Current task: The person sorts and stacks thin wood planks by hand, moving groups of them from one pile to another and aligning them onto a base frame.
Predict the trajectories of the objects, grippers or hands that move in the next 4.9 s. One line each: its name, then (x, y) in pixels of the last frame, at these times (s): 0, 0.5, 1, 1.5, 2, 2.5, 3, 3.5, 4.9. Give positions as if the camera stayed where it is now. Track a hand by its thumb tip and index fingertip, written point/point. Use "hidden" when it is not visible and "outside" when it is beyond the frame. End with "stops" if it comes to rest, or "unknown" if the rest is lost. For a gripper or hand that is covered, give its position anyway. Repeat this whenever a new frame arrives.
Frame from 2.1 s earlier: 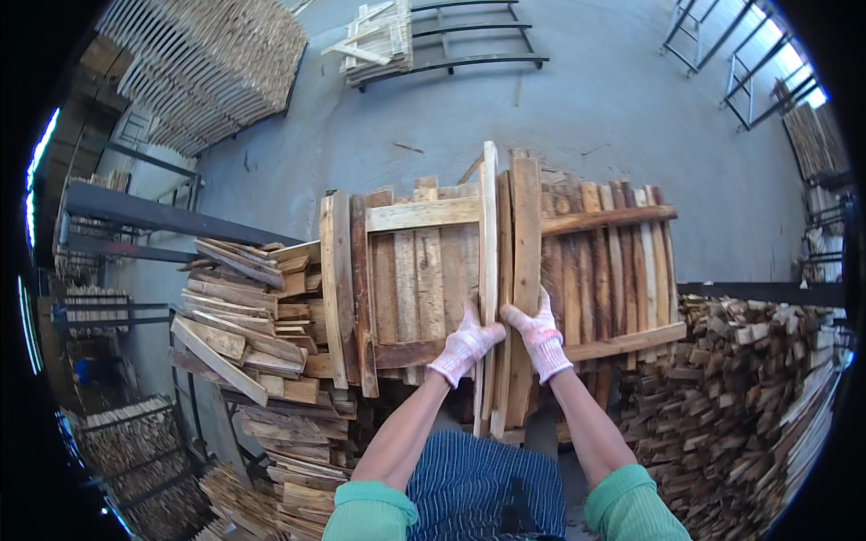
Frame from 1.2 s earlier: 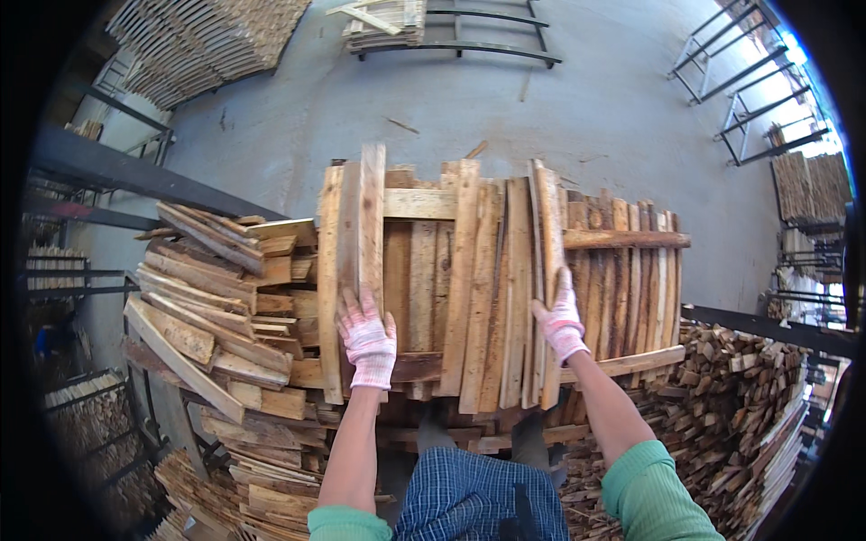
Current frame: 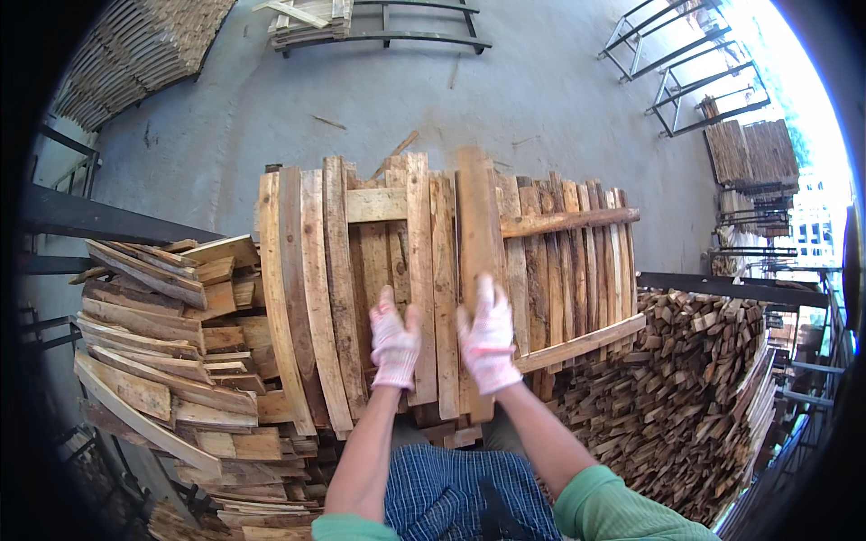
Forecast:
pale yellow edged plank: (276, 304) (276, 304) (276, 304) (276, 304) (249, 280) hidden hidden hidden hidden
light knotty plank: (421, 277) (444, 283) (451, 282) (396, 280) (338, 272) hidden hidden hidden hidden
light tan plank: (478, 281) (484, 282) (475, 285) (419, 281) (364, 269) hidden hidden hidden hidden
tan brown plank: (505, 284) (505, 284) (493, 280) (442, 276) (386, 268) hidden hidden hidden hidden
bundle of thin planks: hidden hidden hidden hidden hidden hidden (768, 340) (764, 340) (729, 345)
left hand: (407, 307)/(385, 286) (439, 310)/(413, 299) (458, 313)/(431, 293) (412, 320)/(380, 296) (264, 302)/(257, 295) (491, 327)/(485, 308) (774, 337)/(783, 326) (760, 314)/(757, 298) (743, 345)/(734, 311)
right hand: (460, 309)/(483, 273) (457, 303)/(474, 269) (475, 307)/(492, 280) (421, 310)/(440, 278) (379, 308)/(397, 272) (629, 409)/(628, 400) (727, 369)/(749, 361) (742, 376)/(759, 365) (720, 371)/(703, 355)

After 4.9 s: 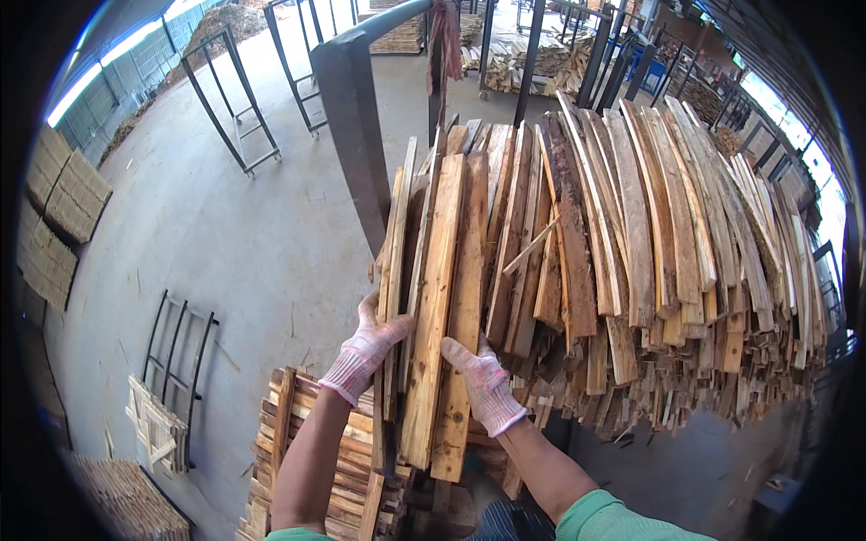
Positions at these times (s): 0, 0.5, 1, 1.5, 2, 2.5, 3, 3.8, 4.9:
bundle of thin planks: (430, 311) (394, 467) (319, 481) (307, 483) (329, 471) (330, 472) (320, 471) hidden hidden
whitish plank: hidden (351, 466) (299, 505) outside outside outside stops
narrow tan plank: hidden hidden (321, 470) (290, 472) (329, 439) (321, 443) stops
dark brown plank: hidden hidden hidden (327, 495) (327, 495) (327, 495) (317, 492) outside outside
orange brown plank: hidden hidden hidden (308, 497) (308, 497) (308, 497) (304, 490) (284, 539) outside
golden wide plank: hidden hidden hidden (328, 471) (328, 471) (329, 471) (321, 471) (311, 520) (295, 517)
left hand: (406, 327)/(366, 310) (397, 536)/(368, 506) (336, 522)/(322, 518) outside outside outside (328, 489)/(308, 501) outside outside
right hand: (464, 348)/(441, 351) (415, 502)/(406, 487) (320, 475)/(317, 450) (292, 475)/(282, 449) (331, 442)/(313, 420) (323, 479)/(312, 445) (327, 477)/(309, 457) (306, 529)/(300, 503) (295, 527)/(274, 507)

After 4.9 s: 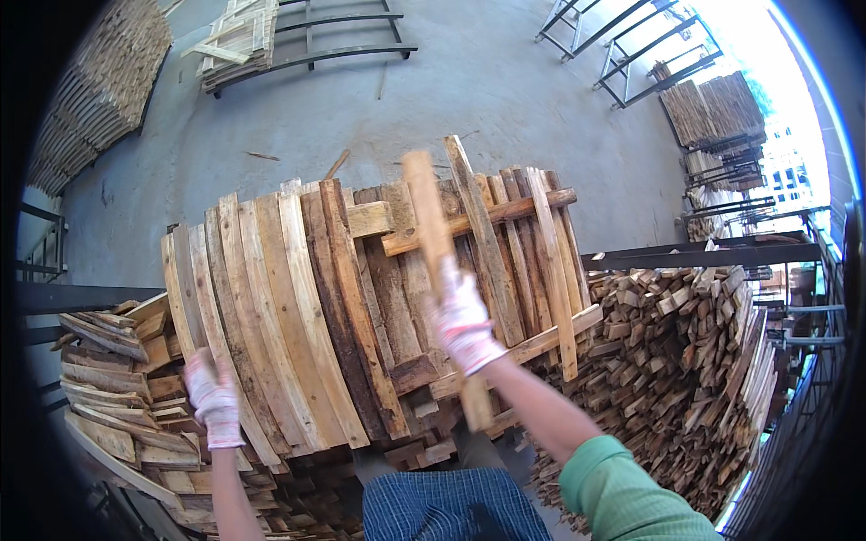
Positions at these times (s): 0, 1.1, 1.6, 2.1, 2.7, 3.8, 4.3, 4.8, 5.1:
pale yellow edged plank: (185, 345) (201, 359) stops
golden wide plank: (445, 287) (394, 305) (391, 302) hidden hidden hidden hidden hidden hidden
large bundle of planks: hidden hidden hidden (767, 372) (767, 394) (758, 400) (752, 408) (724, 414) (724, 400)
beige plank: hidden hidden hidden hidden hidden (761, 380) (757, 384) (730, 395) (741, 378)
left hand: (231, 358)/(215, 352) (237, 320)/(219, 319) (196, 318)/(174, 304) (617, 409)/(617, 388) (738, 428)/(745, 397) (725, 417)/(741, 397) (731, 410)/(712, 383) (710, 415)/(695, 408) (710, 426)/(699, 404)
right hand: (430, 294)/(448, 250) (386, 309)/(394, 279) (369, 314)/(380, 282) (663, 434)/(662, 430) (740, 418)/(747, 428) (725, 457)/(726, 454) (711, 440)/(716, 443) (688, 456)/(691, 442) (680, 454)/(676, 444)

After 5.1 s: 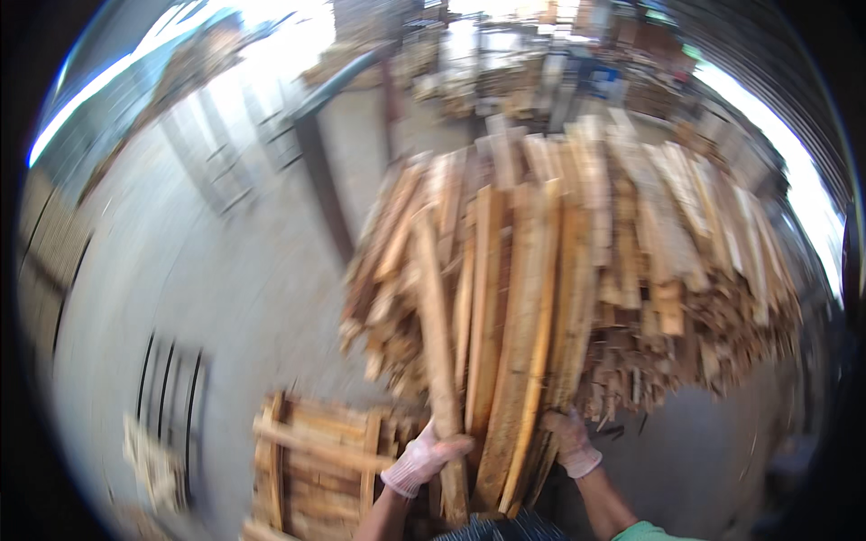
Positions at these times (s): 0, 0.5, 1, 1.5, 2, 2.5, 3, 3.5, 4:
large bundle of planks: (503, 345) (314, 473) (321, 481) (319, 480) (322, 469) (322, 469) (322, 469) (324, 471) (317, 479)
beige plank: (438, 365) (299, 509) (311, 517) (311, 516) (309, 531) stops
light brown plank: hidden hidden hidden (316, 472) (312, 513) (315, 523) (311, 527) stops
small bunch of pale slats: hidden hidden hidden hidden (309, 498) (309, 498) (309, 498) (322, 507) outside
left hand: (472, 442)/(459, 415) (348, 516)/(342, 503) (347, 516)/(330, 518) (342, 510)/(317, 513) (343, 534)/(318, 531) outside outside (330, 496)/(329, 505) outside
right hand: (552, 412)/(551, 393) (362, 469)/(352, 448) (338, 468)/(344, 439) (338, 487)/(330, 458) (326, 526)/(325, 501) (328, 539)/(321, 510) (326, 540)/(313, 515) (322, 466)/(321, 448) (333, 493)/(312, 479)

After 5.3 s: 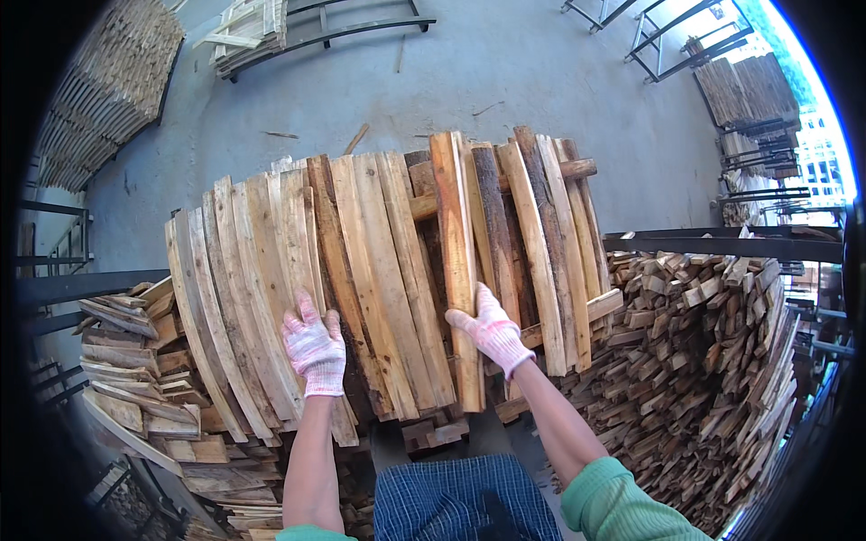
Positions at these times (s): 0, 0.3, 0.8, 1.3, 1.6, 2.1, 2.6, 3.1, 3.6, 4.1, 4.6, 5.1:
orange streaked plank: (459, 270) (451, 272) (433, 266) (481, 265) (477, 267) (468, 263) (496, 263) (480, 269) stops
dark and orange plank: (498, 250) (498, 250) (481, 263) (468, 273) (461, 279) (457, 272) stops
smooth tan plank: hidden hidden (496, 251) (496, 251) (496, 251) (496, 251) (496, 251) (529, 241) (504, 250) (499, 262) stops
bark-covered plank: (552, 243) (552, 243) (552, 243) (552, 243) (552, 243) (552, 243) (552, 243) (552, 243) (552, 243) (546, 242) (509, 247) (508, 240)
left hand: (331, 315)/(298, 291) (332, 316)/(298, 292) (328, 317)/(295, 292) (326, 316)/(293, 291) (326, 317)/(292, 293) (320, 316)/(286, 293) stops
right hand: (449, 316)/(482, 285) (449, 316)/(471, 276) (427, 306)/(442, 262) (480, 305)/(487, 264) (476, 306)/(481, 259) (455, 288)/(475, 249) (490, 301)/(494, 269) (498, 273)/(507, 239) (495, 272)/(499, 246) (527, 265)/(544, 228) (494, 258)/(511, 220) (497, 262)/(507, 228)

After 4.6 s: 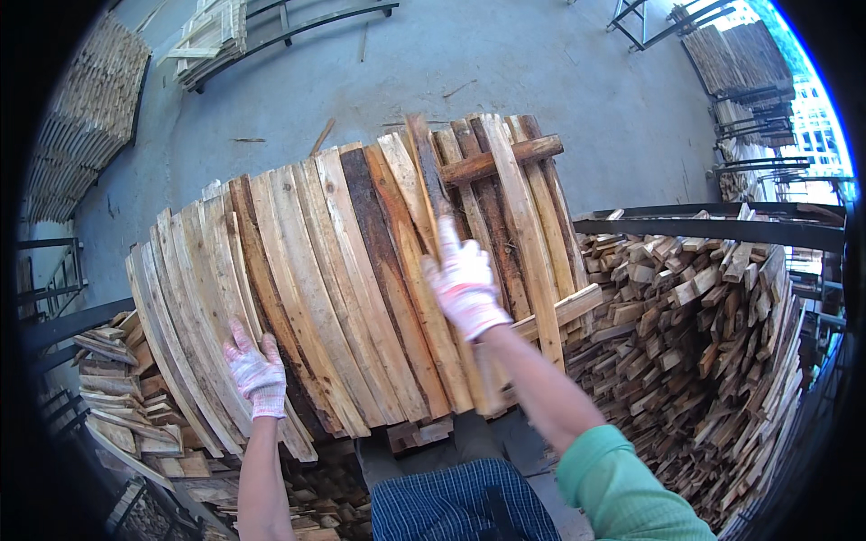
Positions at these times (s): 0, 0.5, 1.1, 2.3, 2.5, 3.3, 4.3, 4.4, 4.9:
small bunch of pale slats: (246, 335) (245, 330) (251, 329) (349, 467) (326, 462) (310, 439) (265, 417) (260, 417) hidden
bark-covered plank: (449, 250) (447, 243) (513, 240) (188, 224) (198, 223) (206, 224) stops
left hand: (266, 336)/(230, 318) (263, 337)/(229, 319) (265, 332)/(227, 330) (344, 466)/(352, 454) (315, 460)/(327, 446) (319, 443)/(323, 435) (296, 472)/(291, 460) (293, 472)/(286, 461) (304, 435)/(303, 414)
right hand: (436, 263)/(453, 217) (439, 267)/(447, 227) (504, 266)/(518, 224) (215, 232)/(186, 222) (223, 230)/(194, 222) (175, 377)/(185, 358) (305, 417)/(276, 414) (297, 419)/(270, 415) (402, 444)/(406, 409)

